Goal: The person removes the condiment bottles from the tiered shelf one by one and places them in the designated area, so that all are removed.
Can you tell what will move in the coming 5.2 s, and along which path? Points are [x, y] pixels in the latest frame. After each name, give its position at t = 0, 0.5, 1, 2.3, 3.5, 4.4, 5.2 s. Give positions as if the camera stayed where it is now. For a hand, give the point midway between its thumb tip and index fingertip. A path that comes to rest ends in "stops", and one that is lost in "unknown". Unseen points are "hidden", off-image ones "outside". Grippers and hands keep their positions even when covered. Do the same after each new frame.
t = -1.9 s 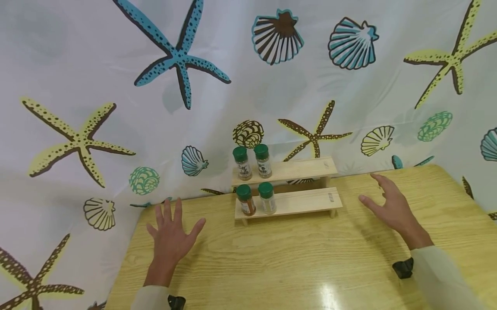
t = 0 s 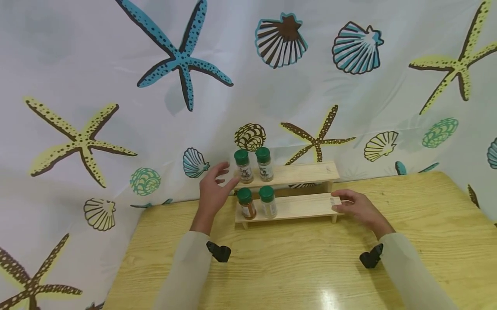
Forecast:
green-capped spice bottle with printed label: [244, 166] [243, 167] [243, 167] [213, 191] [212, 227] stops
left hand: [223, 167] [233, 163] [234, 163] [206, 186] [205, 218] [203, 215] [201, 190]

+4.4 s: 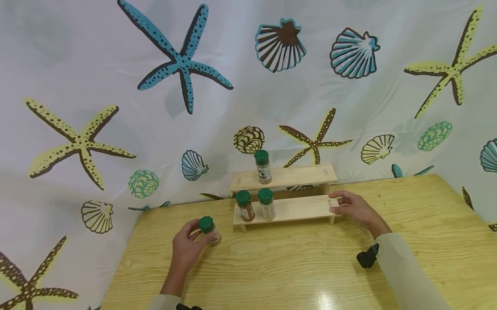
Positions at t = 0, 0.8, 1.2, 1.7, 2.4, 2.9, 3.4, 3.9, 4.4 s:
green-capped spice bottle with printed label: [263, 167] [263, 167] [263, 167] [263, 167] [263, 167] [263, 167] [259, 166] [242, 160] [206, 172]
left hand: [201, 218] [200, 192] [212, 173] [237, 163] [252, 159] [253, 163] [249, 162] [234, 158] [202, 169]

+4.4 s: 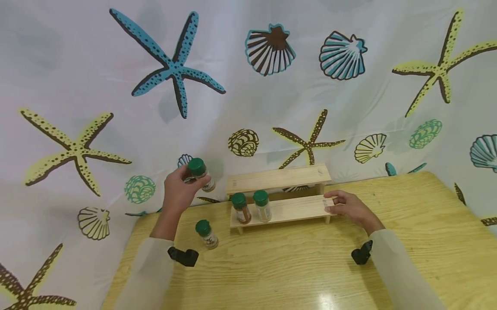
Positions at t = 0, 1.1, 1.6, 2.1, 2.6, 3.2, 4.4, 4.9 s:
green-capped spice bottle with printed label: [202, 175] [181, 224] [185, 237] stops
left hand: [198, 172] [178, 214] [182, 225] [183, 226] [183, 226] [176, 221] [212, 195] [230, 198]

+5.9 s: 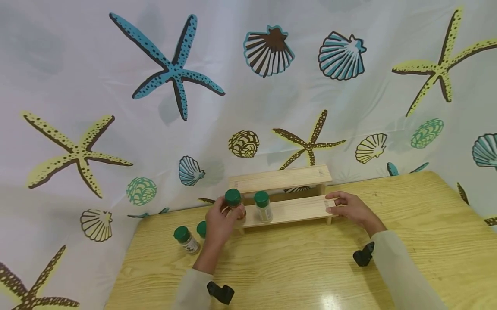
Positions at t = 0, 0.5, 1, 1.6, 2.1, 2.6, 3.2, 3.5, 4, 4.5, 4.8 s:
green-capped bottle of red spice: [236, 204] [223, 213] [210, 239] [206, 253] stops
left hand: [227, 197] [216, 205] [204, 228] [200, 236] [201, 240] [201, 240] [199, 240] [193, 237] [205, 222] [236, 203] [245, 203]

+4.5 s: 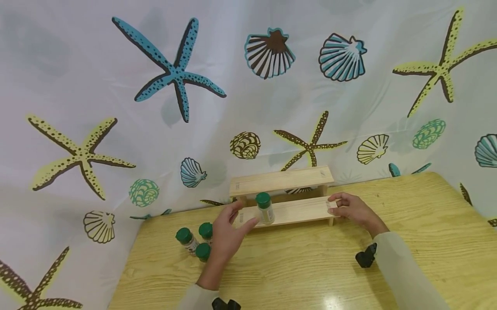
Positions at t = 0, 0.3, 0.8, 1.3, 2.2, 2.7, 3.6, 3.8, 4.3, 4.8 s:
green-capped bottle of white seasoning: [265, 208] [265, 208] [264, 208] [265, 208] [253, 200] [206, 215] [177, 249] [179, 253] [183, 261] [185, 262]
left hand: [238, 204] [246, 204] [255, 198] [254, 199] [243, 194] [203, 206] [173, 234] [175, 238] [179, 245] [181, 246]

